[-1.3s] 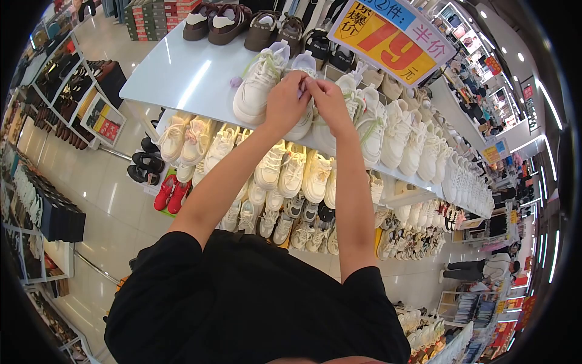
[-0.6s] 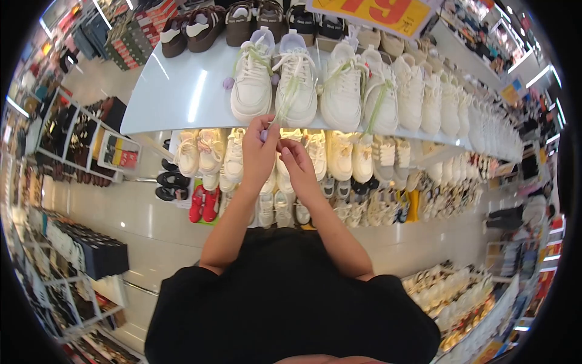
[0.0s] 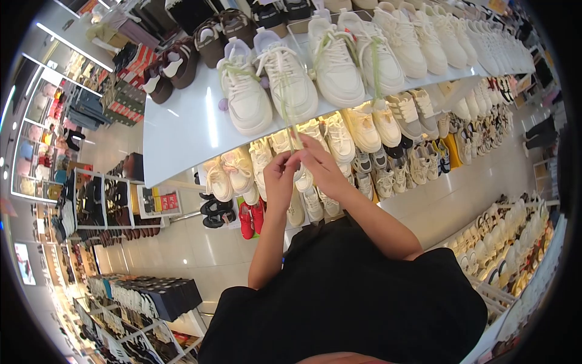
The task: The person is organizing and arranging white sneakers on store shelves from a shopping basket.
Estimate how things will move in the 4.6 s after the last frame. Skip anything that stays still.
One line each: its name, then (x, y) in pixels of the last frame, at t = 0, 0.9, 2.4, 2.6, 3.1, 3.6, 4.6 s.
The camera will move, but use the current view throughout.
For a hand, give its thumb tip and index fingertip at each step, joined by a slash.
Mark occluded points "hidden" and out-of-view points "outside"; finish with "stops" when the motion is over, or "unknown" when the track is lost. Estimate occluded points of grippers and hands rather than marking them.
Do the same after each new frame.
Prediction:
light green shoelace with purple pom-poms: (289, 123) (281, 88) (286, 61) (282, 66) (282, 65) (277, 65) (277, 75)
left hand: (294, 159)/(298, 153) (271, 110)/(267, 105) (280, 63)/(273, 61) (280, 63)/(272, 60) (281, 64)/(275, 62) (266, 73)/(258, 79) (265, 116)/(250, 105)
right hand: (303, 154)/(294, 160) (347, 121)/(343, 109) (300, 46)/(290, 39) (288, 56)/(281, 48) (281, 58)/(281, 55) (298, 86)/(297, 63) (284, 90)/(288, 82)

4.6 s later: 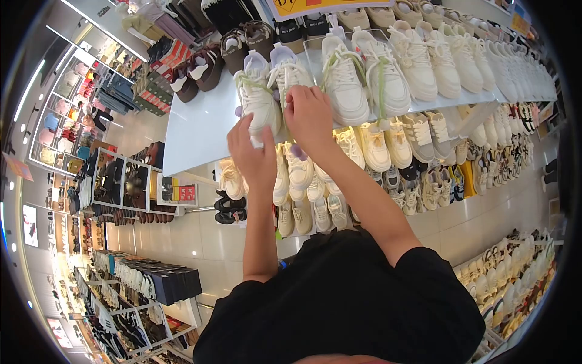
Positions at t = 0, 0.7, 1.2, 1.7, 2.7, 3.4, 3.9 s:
light green shoelace with purple pom-poms: (284, 91) (291, 85) (290, 81) (275, 67) (281, 63) (280, 66) (279, 70)
left hand: (268, 128)/(255, 116) (272, 78)/(273, 78) (285, 96)/(285, 97) (273, 72)/(275, 62) (280, 75)/(275, 56) (275, 72)/(274, 66) (275, 87)/(267, 90)
right hand: (289, 105)/(292, 97) (306, 82)/(307, 80) (307, 64)/(306, 54) (274, 61)/(274, 59) (281, 63)/(287, 61) (284, 68)/(291, 66) (292, 54)/(294, 49)

